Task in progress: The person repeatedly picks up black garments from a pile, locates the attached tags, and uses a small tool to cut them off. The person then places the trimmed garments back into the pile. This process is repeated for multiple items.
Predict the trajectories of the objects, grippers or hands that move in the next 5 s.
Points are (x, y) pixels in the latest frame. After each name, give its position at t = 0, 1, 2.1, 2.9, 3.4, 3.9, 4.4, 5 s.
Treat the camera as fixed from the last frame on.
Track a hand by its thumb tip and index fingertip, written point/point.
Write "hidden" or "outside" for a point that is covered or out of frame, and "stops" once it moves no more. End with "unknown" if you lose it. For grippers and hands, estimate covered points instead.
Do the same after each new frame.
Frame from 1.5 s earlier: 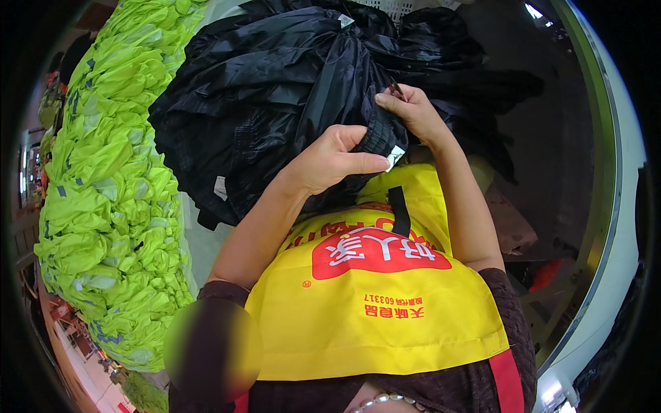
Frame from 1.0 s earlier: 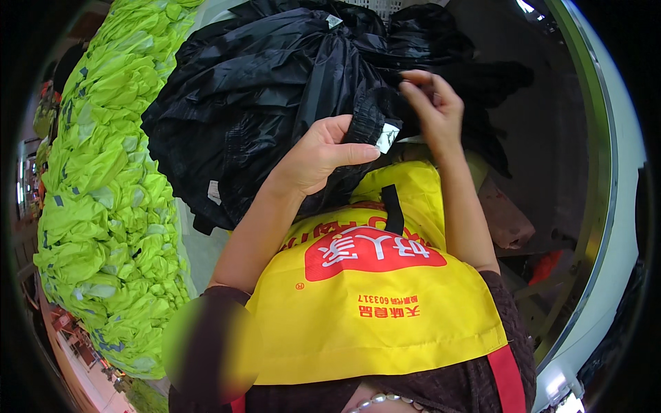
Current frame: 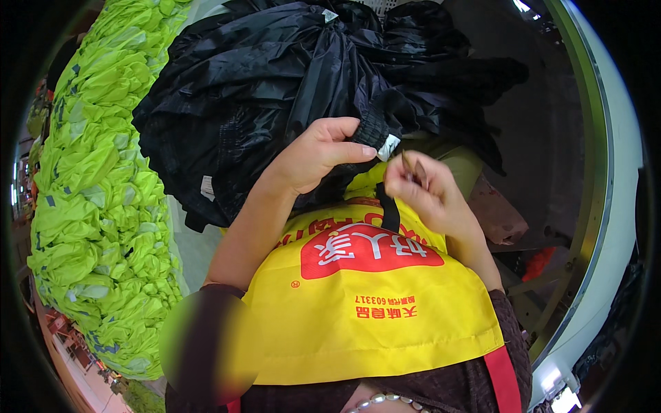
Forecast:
black pants with white tag: (341, 91) (340, 97) (348, 89) (351, 88) (349, 88) (347, 84) (350, 81) (362, 81)
small thread snips: (411, 170) (398, 145) (394, 73) (402, 69) (429, 96) (415, 145) (428, 115) (418, 72)
left hand: (369, 155)/(380, 143) (365, 153)/(377, 142) (368, 161)/(369, 158) (366, 159)/(366, 161) (345, 133)/(349, 127) (336, 126)/(343, 92) (377, 136)/(373, 125) (396, 143)/(391, 145)
right hand: (390, 190)/(392, 187) (396, 157)/(405, 141) (378, 73)/(379, 77) (388, 65)/(392, 72) (409, 98)/(413, 101) (391, 139)/(396, 128) (405, 108)/(404, 96) (392, 78)/(394, 83)

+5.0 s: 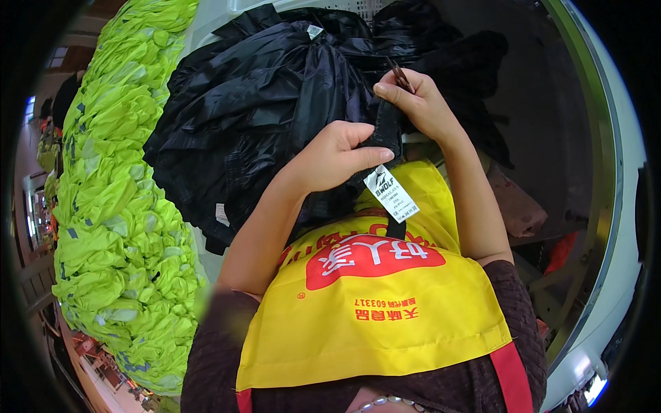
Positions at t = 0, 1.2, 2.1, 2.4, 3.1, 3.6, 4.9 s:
small thread snips: (402, 78) (426, 107) (401, 139) (393, 140) (384, 137) (400, 130) (382, 156)
left hand: (387, 156)/(384, 159) (396, 135)/(389, 126) (379, 152)/(380, 145) (381, 156)/(384, 149) (382, 162)/(382, 156) (371, 163)/(378, 153) (362, 166)/(366, 156)
right hand: (376, 90)/(380, 94) (389, 107)/(380, 103) (409, 144)/(402, 151) (401, 144)/(398, 151) (394, 144)/(396, 146) (406, 134)/(400, 149) (374, 169)/(375, 146)

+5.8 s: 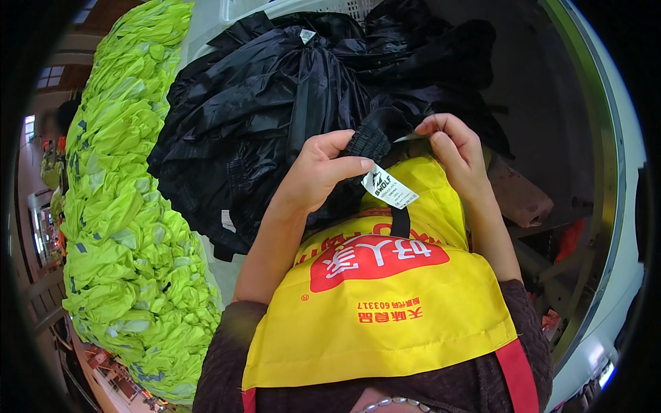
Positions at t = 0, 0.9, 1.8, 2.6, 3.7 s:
black pants with white tag: (341, 103) (343, 106) (326, 115) (303, 116) (348, 115)
small thread snips: (411, 135) (404, 126) (367, 120) (342, 192) (497, 99)
left hand: (369, 164)/(374, 155) (372, 175)/(380, 161) (308, 152)/(311, 137) (288, 119)/(305, 108) (323, 204)/(336, 195)
right hand: (425, 138)/(421, 134) (403, 142)/(410, 141) (366, 131)/(362, 122) (338, 185)/(332, 172) (486, 90)/(483, 94)

